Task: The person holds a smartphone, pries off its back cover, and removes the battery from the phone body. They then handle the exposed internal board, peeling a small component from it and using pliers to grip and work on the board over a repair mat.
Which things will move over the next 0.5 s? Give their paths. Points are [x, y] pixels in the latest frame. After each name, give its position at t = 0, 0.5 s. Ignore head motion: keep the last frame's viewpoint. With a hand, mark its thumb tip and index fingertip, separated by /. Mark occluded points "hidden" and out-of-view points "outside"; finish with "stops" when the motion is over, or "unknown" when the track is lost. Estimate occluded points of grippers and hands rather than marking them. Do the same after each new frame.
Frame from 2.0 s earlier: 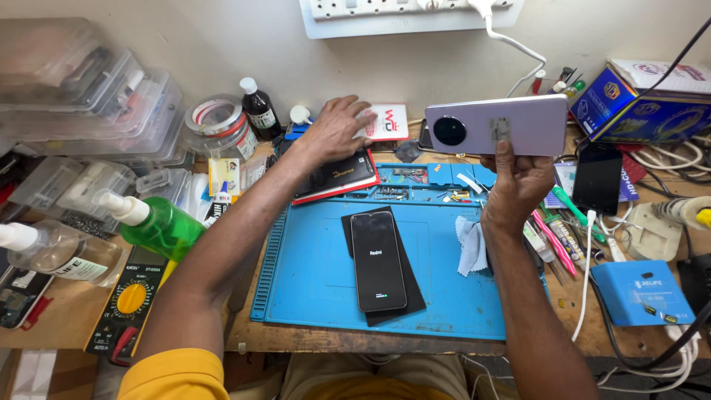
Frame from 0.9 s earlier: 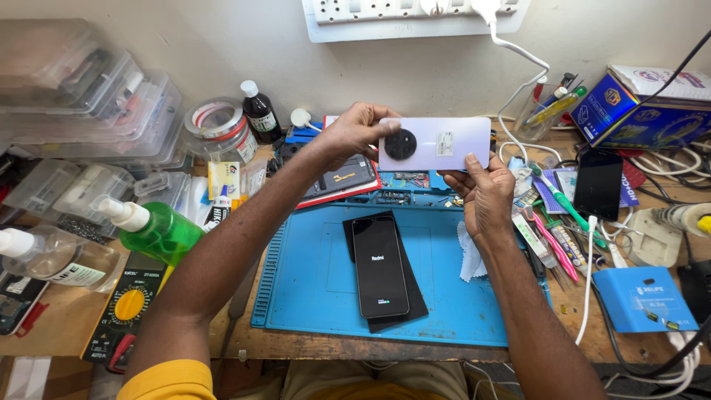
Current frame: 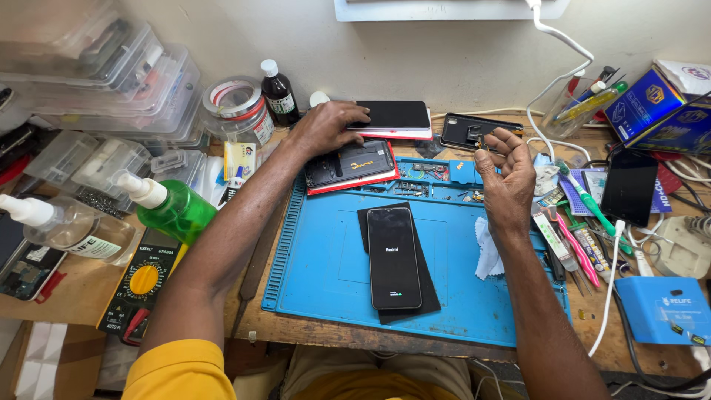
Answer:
left hand: [365, 140]/[368, 120] [365, 123]/[365, 105]
right hand: [477, 155]/[494, 135] [460, 167]/[469, 150]

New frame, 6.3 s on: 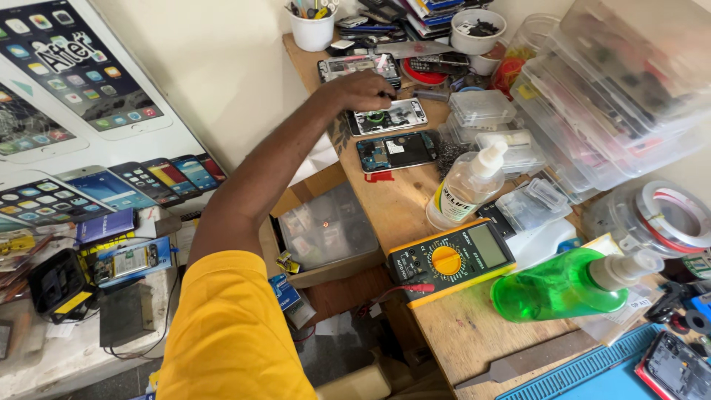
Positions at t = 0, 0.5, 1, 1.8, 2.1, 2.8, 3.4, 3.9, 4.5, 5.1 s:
left hand: [397, 109]/[403, 95] [393, 153]/[394, 128] [381, 169]/[388, 138] outside outside outside outside outside [625, 395]/[625, 379] outside

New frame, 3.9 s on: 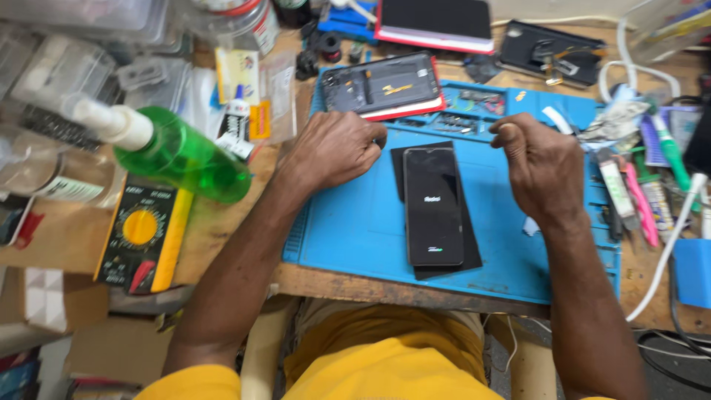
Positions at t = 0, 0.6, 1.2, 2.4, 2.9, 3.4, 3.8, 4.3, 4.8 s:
black Redmi phone with open back: [433, 207] [433, 207] [433, 207] [433, 206] [438, 208] [413, 166] [417, 166] stops
left hand: [372, 143]/[378, 140] [374, 131]/[366, 121] [395, 225]/[418, 143] [399, 221]/[416, 144] [412, 216]/[427, 134] [383, 116]/[449, 121] [389, 122]/[450, 137] [395, 129]/[448, 143] [393, 127]/[452, 141]
right hand: [494, 126]/[493, 133] [516, 113]/[515, 114] [432, 245]/[442, 129] [434, 219]/[473, 157] [449, 213]/[491, 160] [420, 169]/[436, 126] [449, 146]/[452, 106] [440, 150]/[442, 111] [459, 144]/[464, 94]

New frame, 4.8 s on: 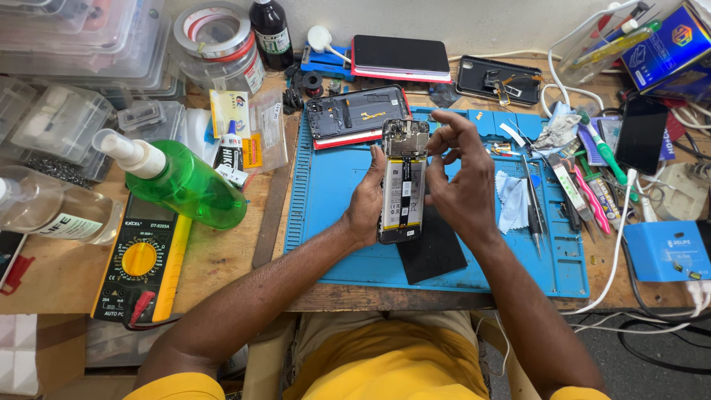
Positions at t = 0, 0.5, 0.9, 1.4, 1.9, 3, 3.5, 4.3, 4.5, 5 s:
black Redmi phone with open back: [403, 181] [399, 176] [397, 176] [402, 178] [399, 179] [399, 190] [412, 201] [412, 207] stops
phone motherboard: [405, 139] [398, 133] [397, 133] [405, 135] [401, 136] [405, 150] [421, 162] [422, 168] stops
metal tweezers: [532, 193] [532, 193] [532, 193] [532, 193] [532, 193] [532, 193] [576, 173] [540, 145] stops
left hand: [373, 150]/[426, 159] [368, 146]/[421, 154] [370, 147]/[421, 148] [371, 146]/[425, 154] [375, 150]/[424, 151] [406, 170]/[410, 154] [423, 190]/[424, 162] [423, 193]/[425, 168] [422, 196]/[423, 168] [424, 198]/[419, 166]
right hand: [433, 160]/[432, 117] [420, 167]/[415, 125] [416, 175]/[411, 130] [445, 166]/[446, 116] [422, 174]/[417, 128] [541, 226]/[545, 216] [568, 196]/[575, 162] [494, 151]/[534, 124] [494, 153]/[533, 125] [501, 145]/[529, 123]

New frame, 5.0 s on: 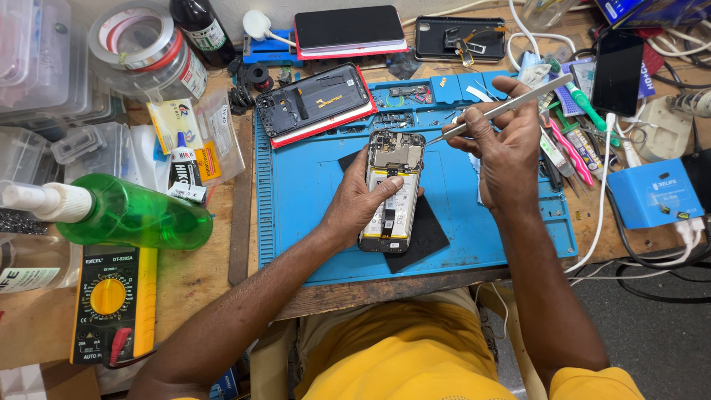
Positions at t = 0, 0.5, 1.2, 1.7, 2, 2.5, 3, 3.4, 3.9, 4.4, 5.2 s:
black Redmi phone with open back: [391, 191] [392, 190] [391, 190] [393, 190] [393, 190] [395, 189] [395, 189] [393, 188] [393, 187] [393, 185] [333, 143]
phone motherboard: [397, 150] [397, 149] [397, 150] [398, 149] [399, 150] [400, 148] [400, 148] [397, 146] [396, 146] [420, 127] [411, 234]
metal tweezers: [500, 109] [512, 115] [507, 118] [504, 119] [504, 121] [504, 125] [488, 184] [498, 188] [507, 191] [490, 126] [503, 182]
left hand: [400, 179]/[391, 144] [399, 178]/[392, 143] [398, 174]/[392, 141] [399, 173]/[395, 141] [399, 172]/[395, 140] [400, 175]/[393, 139] [368, 145]/[413, 152] [372, 148]/[405, 139] [369, 146]/[408, 143] [377, 148]/[405, 140] [306, 112]/[306, 107]
right hand: [469, 111]/[497, 82] [482, 111]/[507, 87] [475, 116]/[500, 92] [468, 118]/[498, 94] [467, 120]/[498, 95] [470, 125]/[502, 105] [453, 168]/[484, 154] [475, 125]/[468, 132] [425, 151]/[430, 132] [449, 131]/[460, 122] [503, 203]/[503, 175]

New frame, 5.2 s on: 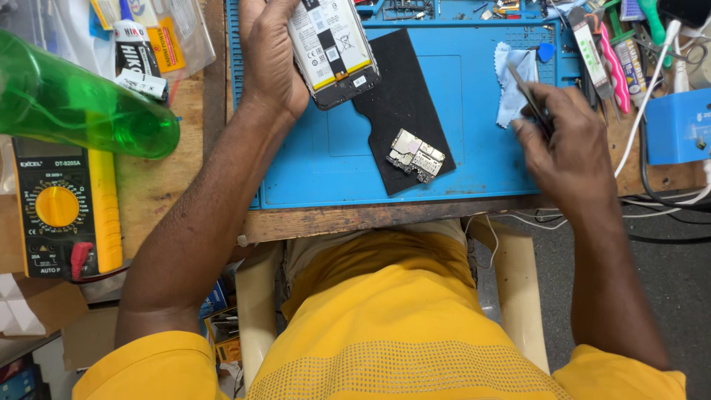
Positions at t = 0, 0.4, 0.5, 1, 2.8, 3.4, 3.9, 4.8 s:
black Redmi phone with open back: [329, 39] outside outside outside outside stops
metal tweezers: [531, 100] [509, 87] [506, 86] [512, 90] [512, 95] [512, 95] [512, 95] hidden
left hand: outside outside outside outside [178, 169]/[156, 151] [327, 24]/outside outside outside
right hand: [516, 131]/[522, 97] [508, 113]/[513, 81] [495, 114]/[504, 83] [478, 114]/[492, 84] [492, 93]/[502, 71] [512, 24]/outside outside outside

